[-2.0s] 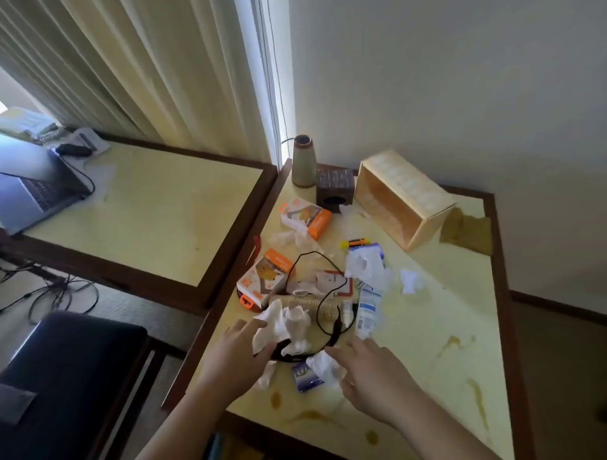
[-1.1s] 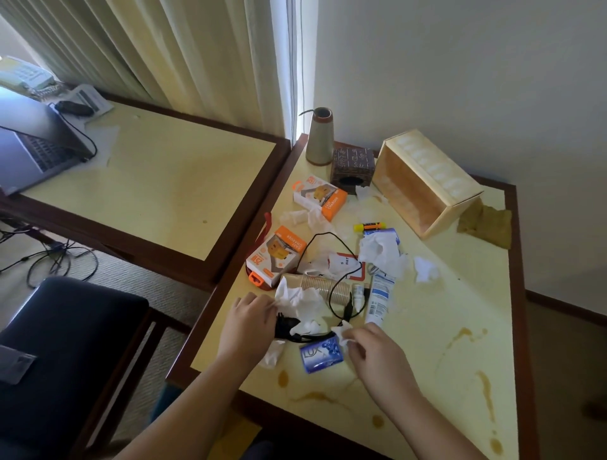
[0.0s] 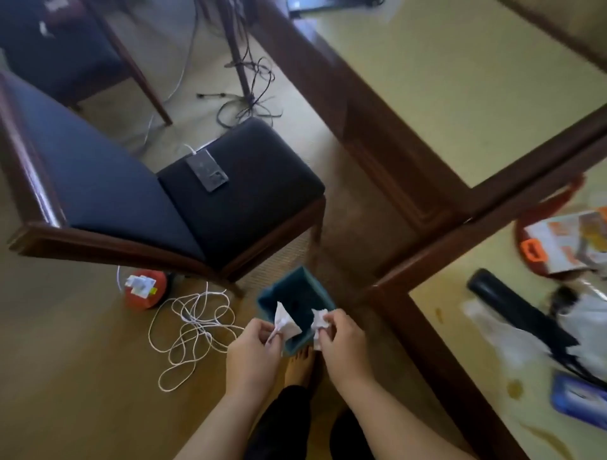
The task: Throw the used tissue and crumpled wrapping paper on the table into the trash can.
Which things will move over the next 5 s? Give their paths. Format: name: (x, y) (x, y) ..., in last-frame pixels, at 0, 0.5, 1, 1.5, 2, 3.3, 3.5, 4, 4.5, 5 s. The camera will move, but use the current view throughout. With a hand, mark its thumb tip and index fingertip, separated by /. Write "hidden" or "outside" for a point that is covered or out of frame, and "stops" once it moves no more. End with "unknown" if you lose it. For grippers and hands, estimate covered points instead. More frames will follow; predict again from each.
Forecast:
crumpled white tissue: (284, 322) (288, 298) (283, 290) (264, 271) (264, 271) hidden hidden hidden hidden hidden
crumpled white tissue: (320, 325) (307, 311) (301, 315) (301, 315) (301, 315) hidden hidden hidden hidden hidden
thin white tissue: (503, 337) (503, 337) (503, 337) (503, 337) (503, 337) (503, 337) (503, 337) (503, 337) (512, 322) (587, 306)
small white tissue wad: outside outside outside outside outside outside outside outside (602, 354) outside
left hand: (282, 330)/(279, 331) (283, 301)/(282, 301) (293, 304)/(285, 291) (295, 327)/(296, 315) (275, 296)/(262, 290) (315, 294)/(313, 277) (408, 309)/(410, 294) (551, 381)/(549, 340) (533, 331)/(524, 329) outside
right hand: (320, 327)/(317, 321) (297, 309)/(299, 293) (318, 330)/(315, 311) (369, 338)/(364, 299) (293, 327)/(290, 302) (338, 346)/(334, 314) (484, 389)/(479, 349) outside outside outside

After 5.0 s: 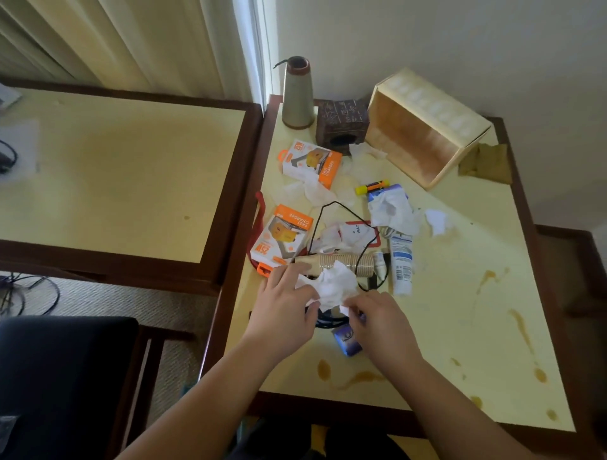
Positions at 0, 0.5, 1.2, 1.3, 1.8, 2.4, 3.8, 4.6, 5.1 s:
thin white tissue: (306, 285) (328, 301) (334, 312) (327, 308) (322, 259) (332, 244) (176, 454) hidden hidden
small white tissue wad: (346, 309) (381, 328) (352, 294) (351, 302) (381, 289) (391, 293) (199, 446) hidden hidden
crumpled white tissue: (335, 284) (335, 284) (351, 291) (355, 291) (374, 281) (381, 285) (201, 429) hidden hidden
left hand: (315, 304)/(315, 301) (330, 299)/(333, 296) (323, 331)/(330, 322) (315, 327)/(320, 318) (313, 258)/(314, 243) (331, 245)/(329, 239) (172, 457)/(171, 454) outside/(116, 457) (277, 314)/(279, 325)
right hand: (351, 313)/(345, 305) (388, 336)/(379, 328) (356, 308)/(351, 314) (358, 302)/(352, 307) (384, 295)/(375, 287) (396, 297)/(378, 287) (213, 456)/(197, 443) outside (342, 314)/(336, 285)

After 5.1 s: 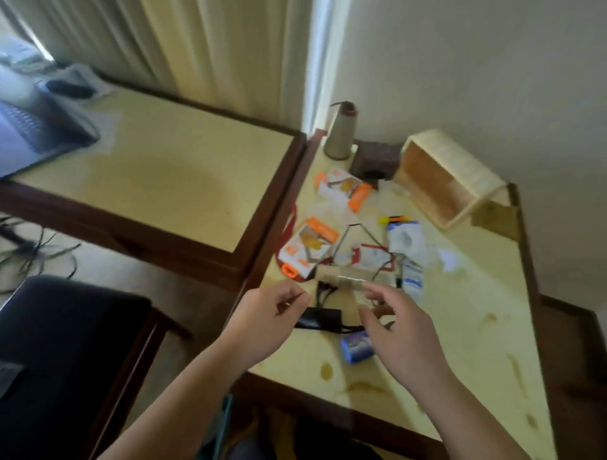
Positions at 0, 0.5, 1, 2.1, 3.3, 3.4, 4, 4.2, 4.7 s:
thin crumpled tissue: (351, 258) (351, 258) (361, 261) (397, 251) hidden hidden (328, 349) (220, 391) (160, 451)
large crumpled white tissue: (408, 241) (408, 241) (406, 242) (435, 261) (476, 300) (474, 303) (360, 298) (240, 362) (163, 434)
small white tissue piece: (450, 259) (450, 259) (450, 259) (450, 259) (487, 295) (485, 299) (370, 287) (248, 345) (165, 422)
left hand: (307, 294)/(307, 304) (372, 261)/(375, 245) (377, 257)/(364, 263) (418, 244)/(410, 243) (417, 306)/(419, 297) (417, 306)/(420, 301) (339, 367)/(339, 368) (222, 415)/(218, 422) outside
right hand: (362, 306)/(360, 281) (432, 283)/(429, 267) (416, 256)/(421, 249) (456, 271)/(453, 272) (495, 318)/(489, 321) (493, 323)/(488, 327) (385, 321)/(378, 311) (263, 382)/(255, 366) (172, 444)/(168, 431)

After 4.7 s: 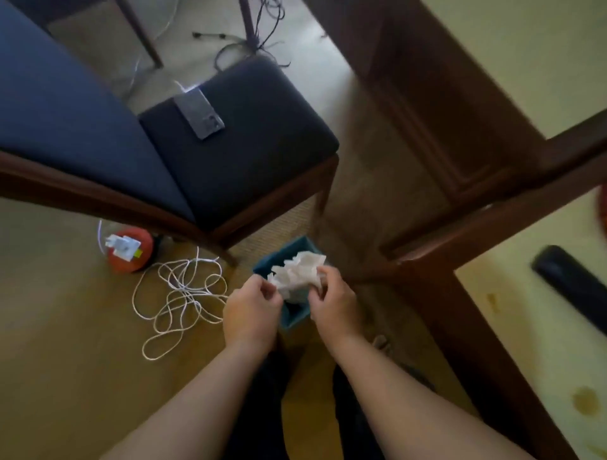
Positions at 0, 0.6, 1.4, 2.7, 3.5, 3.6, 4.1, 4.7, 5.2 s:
left hand: (281, 291)/(278, 291) (294, 288)/(292, 273) outside outside outside outside outside outside outside
right hand: (311, 288)/(313, 272) (307, 276)/(306, 269) outside outside outside outside outside outside outside

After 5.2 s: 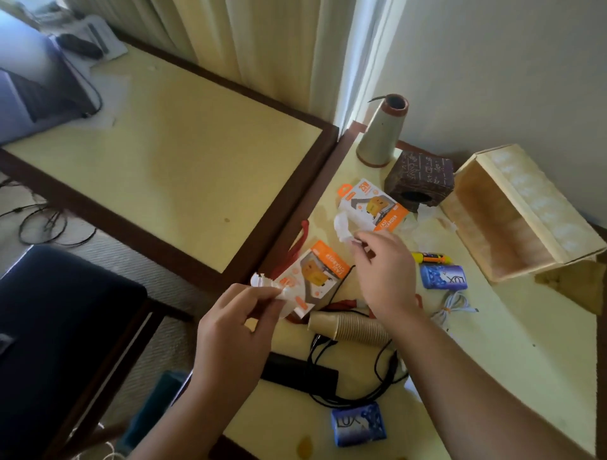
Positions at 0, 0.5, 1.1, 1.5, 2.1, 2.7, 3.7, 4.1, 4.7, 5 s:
thin tissue scrap: (260, 281) outside outside (125, 449) hidden hidden hidden hidden hidden hidden
thin white tissue: (283, 293) outside outside (140, 452) hidden hidden hidden hidden hidden hidden
thin white tissue: (344, 228) outside outside (154, 437) hidden hidden hidden hidden hidden hidden
translucent tissue scrap: (425, 237) (425, 237) (425, 237) (425, 237) (425, 237) (425, 237) (425, 237) (410, 232) (464, 282) (486, 315)
left hand: (279, 308)/(282, 293) outside outside (138, 450)/(137, 438) outside (263, 399)/(265, 407) (397, 267)/(403, 251) (399, 239)/(402, 244) (418, 223)/(448, 203) (418, 221)/(432, 214)
right hand: (354, 240)/(356, 235) outside outside/(143, 458) (158, 457)/(156, 430) outside/(37, 458) (384, 442)/(371, 409) (437, 252)/(431, 239) (422, 239)/(414, 232) (479, 284)/(467, 275) (498, 319)/(496, 307)

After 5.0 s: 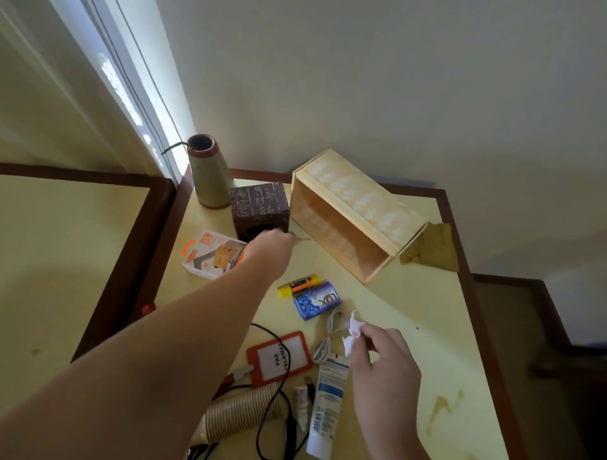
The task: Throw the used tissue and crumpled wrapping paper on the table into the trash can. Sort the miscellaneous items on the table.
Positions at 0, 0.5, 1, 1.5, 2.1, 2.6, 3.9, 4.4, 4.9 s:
translucent tissue scrap: (353, 333) (342, 388) outside outside outside outside hidden hidden hidden
white tissue scrap: (298, 238) (237, 363) outside outside outside outside hidden hidden hidden
flat black rectangular case: outside outside outside outside outside hidden outside outside (239, 283)
blue Lux soap bar: outside outside outside outside hidden hidden outside outside (365, 318)
left hand: (274, 253)/(287, 238) (235, 400)/(220, 424) outside outside outside outside outside outside (225, 312)/(213, 275)
right hand: (358, 338)/(352, 327) (345, 400)/(340, 401) outside outside outside outside outside outside (358, 334)/(374, 328)

